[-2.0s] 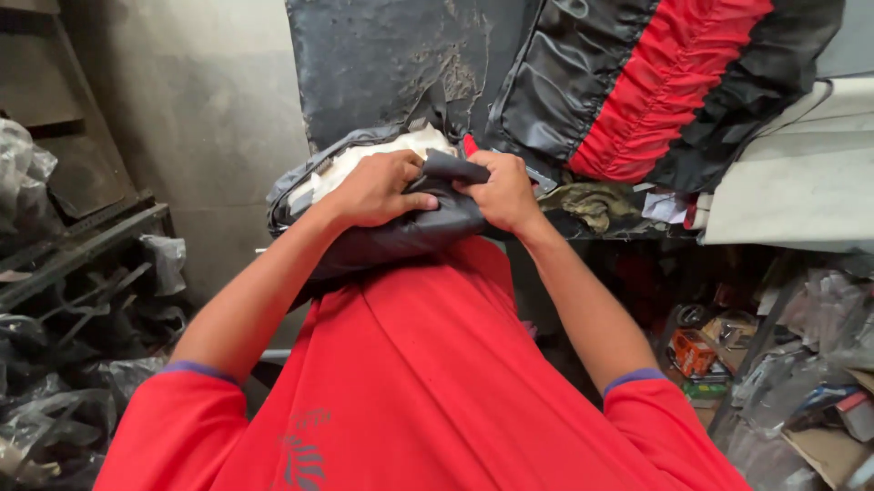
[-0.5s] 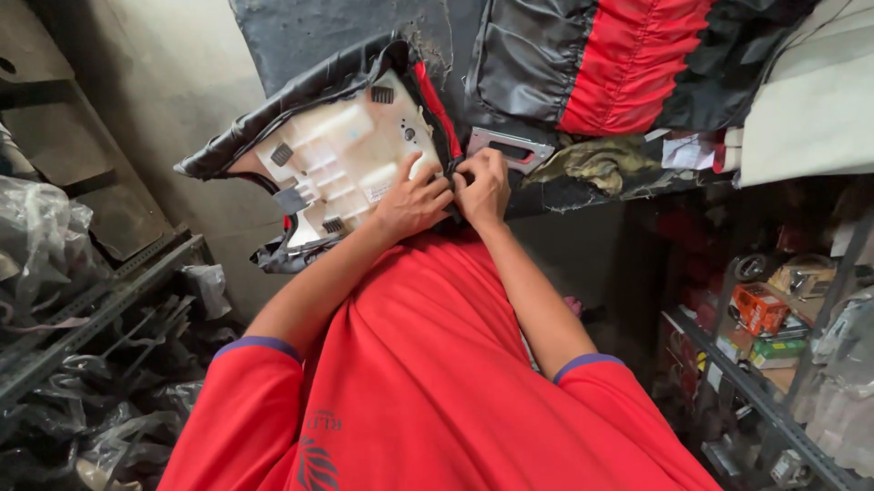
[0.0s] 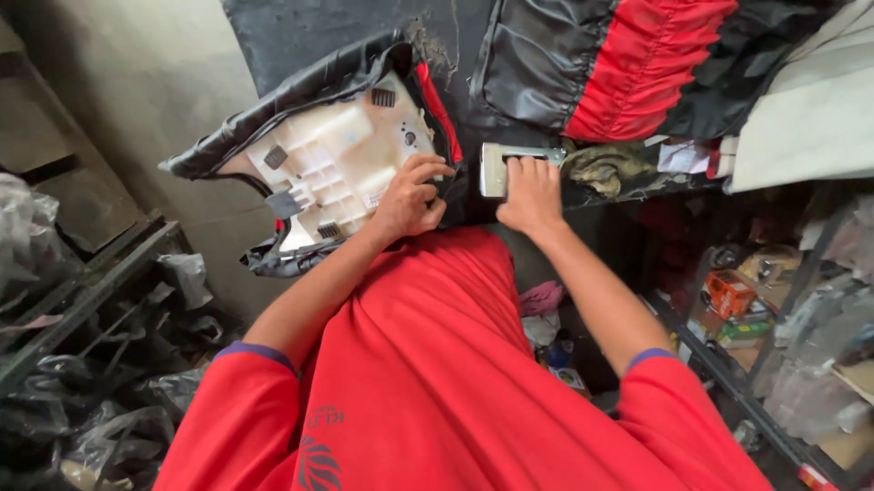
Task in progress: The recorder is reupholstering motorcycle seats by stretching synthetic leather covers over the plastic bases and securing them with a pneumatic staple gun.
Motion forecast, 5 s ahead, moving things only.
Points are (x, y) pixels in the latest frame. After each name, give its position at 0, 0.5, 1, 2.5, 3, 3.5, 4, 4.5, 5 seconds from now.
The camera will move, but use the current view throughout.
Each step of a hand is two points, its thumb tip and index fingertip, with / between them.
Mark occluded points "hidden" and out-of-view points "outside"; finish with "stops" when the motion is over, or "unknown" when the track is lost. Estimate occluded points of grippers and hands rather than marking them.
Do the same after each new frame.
motorcycle seat with red and black cover: (328, 157) (329, 177) (339, 161) (361, 144) (365, 142) (363, 146) (391, 141) (371, 130) (368, 130)
metal staple gun: (516, 164) (438, 157) (486, 161) (470, 212) (448, 219) (437, 236) (445, 201) (519, 164) (406, 243)
left hand: (435, 200)/(427, 204) (432, 204)/(426, 182) (441, 191)/(432, 158) (423, 198)/(422, 158) (425, 214)/(410, 169) (405, 200)/(392, 158) (371, 152)/(369, 128) (202, 269)/(194, 262) (307, 233)/(287, 206)
right hand: (503, 196)/(510, 155) (477, 202)/(481, 190) (503, 198)/(499, 183) (481, 208)/(483, 206) (453, 212)/(462, 222) (450, 240)/(448, 237) (440, 216)/(447, 224) (508, 193)/(521, 178) (395, 253)/(402, 258)

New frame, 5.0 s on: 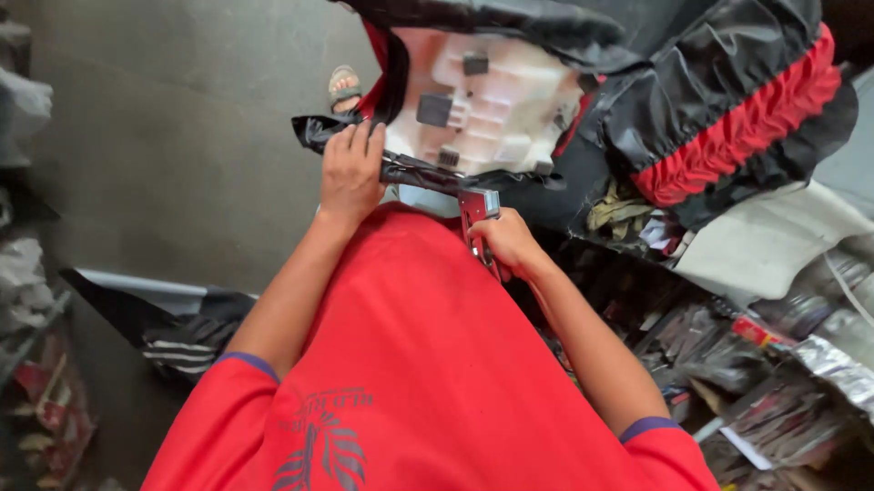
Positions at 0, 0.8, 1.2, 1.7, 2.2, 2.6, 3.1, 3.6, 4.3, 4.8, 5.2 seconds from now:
motorcycle seat with red and black cover: (471, 98) (473, 103) (484, 100) (480, 64) (492, 166) (512, 142) (501, 144) (487, 157) (629, 144) (620, 251) (657, 286)
metal staple gun: (479, 222) (507, 240) (613, 217) stops
left hand: (373, 163)/(379, 125) (374, 169)/(373, 134) (352, 228)/(339, 203) (327, 227)/(311, 225) (458, 177)/(433, 117) (485, 186)/(454, 133) (476, 123)/(453, 74) (491, 50)/(456, 7) (559, 216)/(533, 182) (607, 391)/(604, 341) (801, 237)/(872, 231)
right hand: (475, 228)/(475, 235) (506, 245)/(490, 233) (497, 198)/(550, 160) (530, 121)/(549, 74) (565, 185)/(555, 166) (533, 208)/(563, 188) (558, 157)/(581, 140) (594, 108)/(582, 99) (714, 126)/(697, 89) (688, 167)/(687, 157) outside

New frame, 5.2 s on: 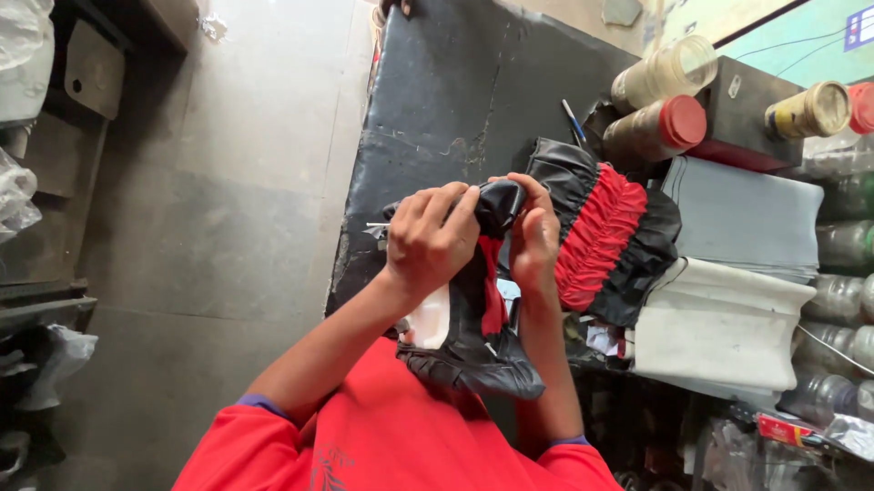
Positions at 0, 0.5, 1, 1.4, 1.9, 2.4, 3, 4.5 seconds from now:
motorcycle seat with red and black cover: (462, 293) (451, 300) (450, 291) (454, 282) (464, 283) (457, 275) (463, 281) (481, 289)
metal staple gun: (508, 296) (508, 296) (508, 296) (508, 296) (508, 296) (508, 296) (508, 296) (540, 313)
left hand: (466, 211)/(471, 189) (463, 221)/(454, 211) (458, 225)/(455, 207) (465, 198)/(483, 186) (486, 199)/(494, 195) (482, 196)/(508, 170) (479, 207)/(513, 165) (505, 224)/(529, 185)
right hand: (543, 217)/(513, 178) (483, 210)/(488, 185) (463, 210)/(487, 167) (501, 189)/(514, 167) (524, 214)/(517, 173) (516, 213)/(509, 206) (494, 220)/(496, 208) (535, 338)/(529, 308)

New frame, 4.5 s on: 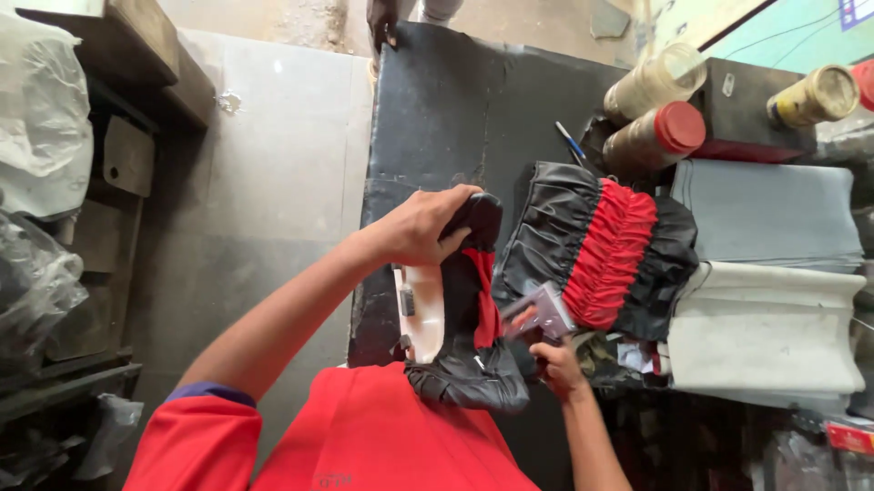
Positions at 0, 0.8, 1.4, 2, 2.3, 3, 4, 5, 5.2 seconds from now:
motorcycle seat with red and black cover: (455, 300) (461, 309) (456, 276) (480, 274) (447, 219) (437, 268) stops
metal staple gun: (538, 316) (522, 259) (527, 298) (530, 321) stops
left hand: (463, 230)/(479, 189) (465, 239)/(490, 195) (468, 212)/(477, 173) (443, 292)/(429, 249) (445, 326)/(438, 313) (436, 375)/(424, 344) (432, 344)/(439, 318) (438, 334)/(416, 301) (430, 328)/(418, 289)
right hand: (534, 343)/(526, 313) (521, 265)/(524, 259) (504, 353)/(521, 335) (539, 281)/(527, 269) (500, 301)/(497, 301) (458, 323)/(453, 316) (455, 346)/(458, 327) (441, 331)/(444, 326) (436, 337)/(434, 338)

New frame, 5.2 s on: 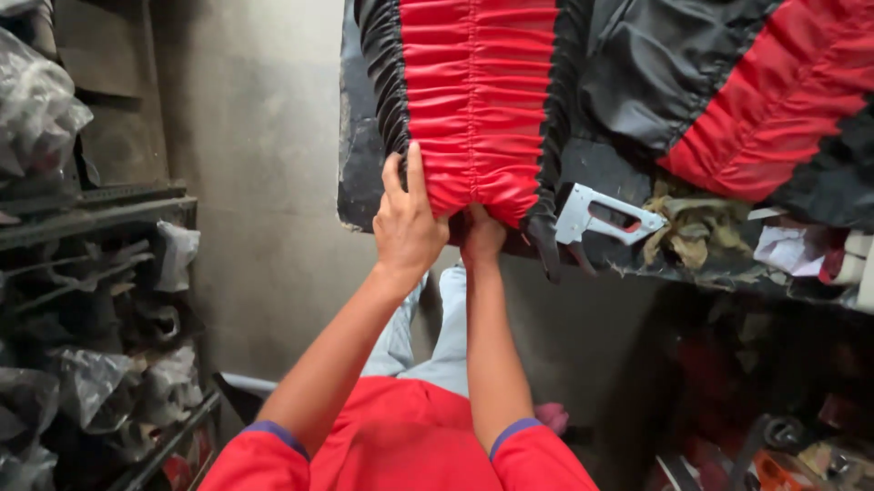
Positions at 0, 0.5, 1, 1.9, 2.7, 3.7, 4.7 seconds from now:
motorcycle seat with red and black cover: (471, 116) (454, 134) (366, 272) (374, 301) (402, 243) (392, 219) (387, 195)
metal staple gun: (606, 218) (606, 218) (606, 218) (560, 214) (357, 306) (418, 232) (422, 275)
left hand: (438, 209)/(416, 150) (421, 220)/(416, 203) (344, 269)/(360, 255) (351, 301)/(355, 237) (404, 271)/(369, 191) (406, 268)/(379, 188) (398, 252)/(380, 173)
right hand: (470, 212)/(468, 213) (452, 173)/(473, 153) (343, 278)/(375, 268) (541, 248)/(585, 211) (406, 354)/(381, 271) (454, 267)/(432, 220) (447, 289)/(436, 268)

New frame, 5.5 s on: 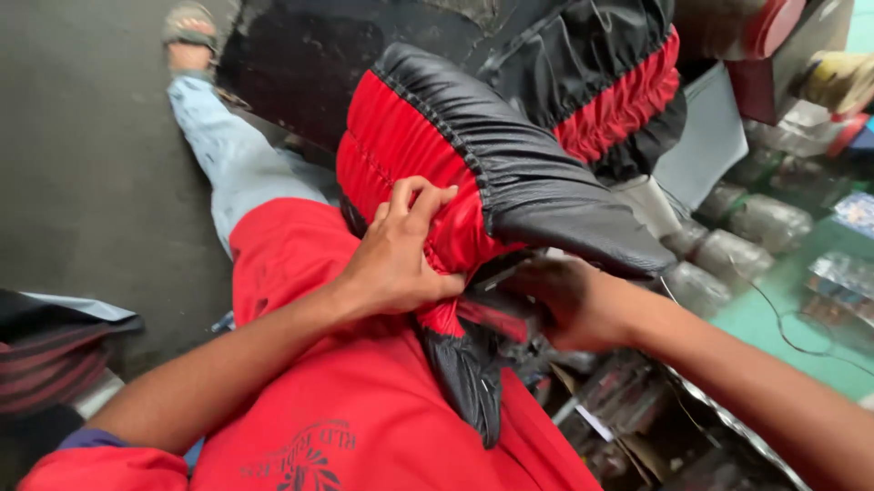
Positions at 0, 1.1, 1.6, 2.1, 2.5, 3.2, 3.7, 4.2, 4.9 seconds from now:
motorcycle seat with red and black cover: (457, 205) (460, 217) (464, 273) (458, 293) (498, 411) (464, 212) (386, 201) (385, 200) (402, 166)
metal staple gun: (497, 314) (508, 315) (570, 294) (554, 302) (517, 233) (521, 272) stops
left hand: (453, 282)/(449, 187) (466, 307)/(449, 203) (462, 321)/(462, 232) (452, 341)/(436, 233) (560, 355)/(573, 300) (544, 196)/(553, 117) (377, 130)/(357, 52) (328, 163)/(295, 99) (295, 223)/(290, 198)
right hand: (548, 330)/(511, 303) (533, 291)/(505, 270) (568, 321)/(568, 280) (550, 334)/(539, 301) (510, 260)/(515, 236) (485, 223)/(469, 189) (453, 179)/(475, 150) (448, 213)/(467, 179) (434, 239)/(431, 216)

